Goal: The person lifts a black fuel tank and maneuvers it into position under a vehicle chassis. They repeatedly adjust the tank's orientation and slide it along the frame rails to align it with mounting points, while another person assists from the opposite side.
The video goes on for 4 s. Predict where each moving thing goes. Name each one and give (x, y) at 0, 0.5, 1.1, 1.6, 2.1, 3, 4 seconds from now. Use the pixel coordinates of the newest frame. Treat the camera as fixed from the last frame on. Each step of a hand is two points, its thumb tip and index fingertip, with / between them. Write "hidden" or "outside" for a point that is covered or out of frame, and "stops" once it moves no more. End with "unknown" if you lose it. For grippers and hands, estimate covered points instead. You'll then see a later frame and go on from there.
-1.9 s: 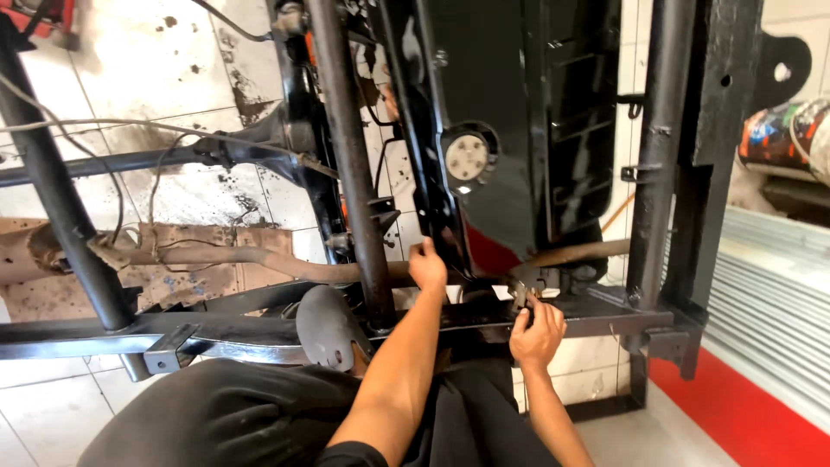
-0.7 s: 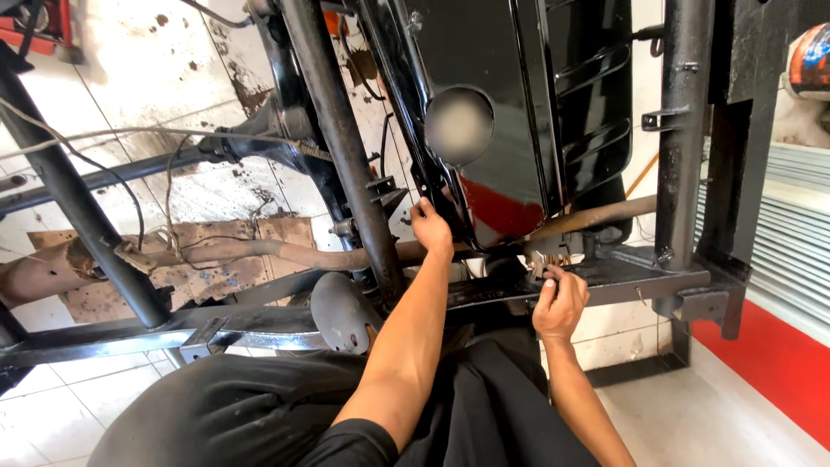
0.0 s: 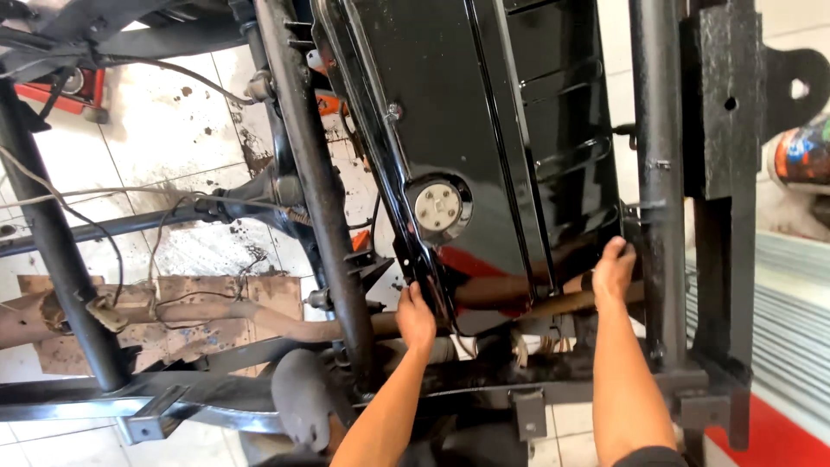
black fuel tank: (480, 136) (488, 140) (494, 132) (505, 129) (508, 123) (465, 129) (465, 129)
left hand: (413, 283)/(416, 290) (417, 272)/(416, 275) (408, 255)/(405, 259) (409, 253)/(404, 258) (409, 251)/(406, 261) (333, 212)/(328, 209) (314, 168)/(263, 126)
right hand: (620, 239)/(629, 240) (618, 240)/(600, 228) (618, 235)/(599, 229) (629, 238)/(610, 223) (628, 237)/(609, 220) (530, 339)/(538, 328) (541, 330)/(553, 335)

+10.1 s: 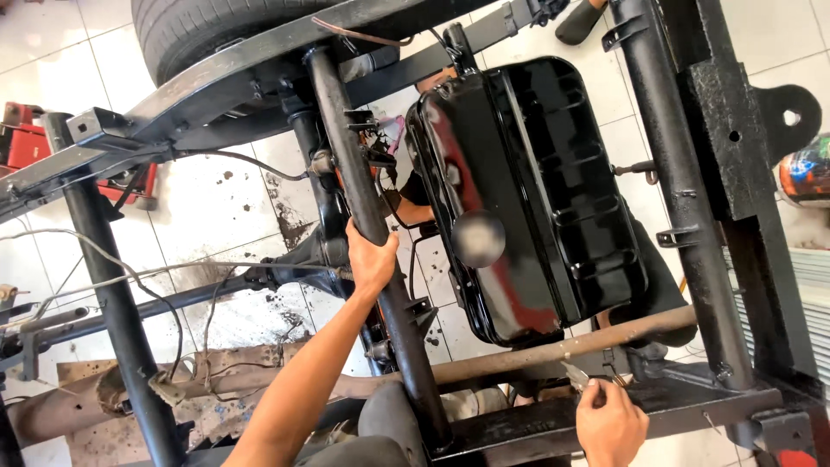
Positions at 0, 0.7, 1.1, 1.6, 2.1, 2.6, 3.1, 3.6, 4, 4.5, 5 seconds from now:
right hand: (595, 382)/(597, 386) (587, 384)/(590, 388) (585, 382)/(588, 386) (587, 379)/(589, 383) (586, 378)/(589, 382) (587, 378)/(589, 381) (586, 377)/(589, 380) (585, 377)/(589, 379) (586, 376)/(589, 380) (585, 372)/(590, 375) (589, 358)/(591, 365)

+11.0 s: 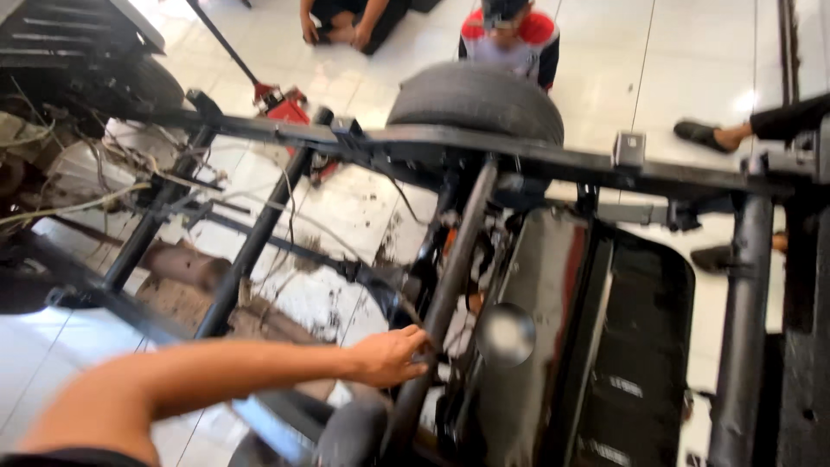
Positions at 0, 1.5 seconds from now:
black fuel tank: (577, 348) (563, 324)
left hand: (427, 347)/(425, 316) (453, 390)/(450, 392)
right hand: (600, 452)/(595, 442) outside/(603, 454)

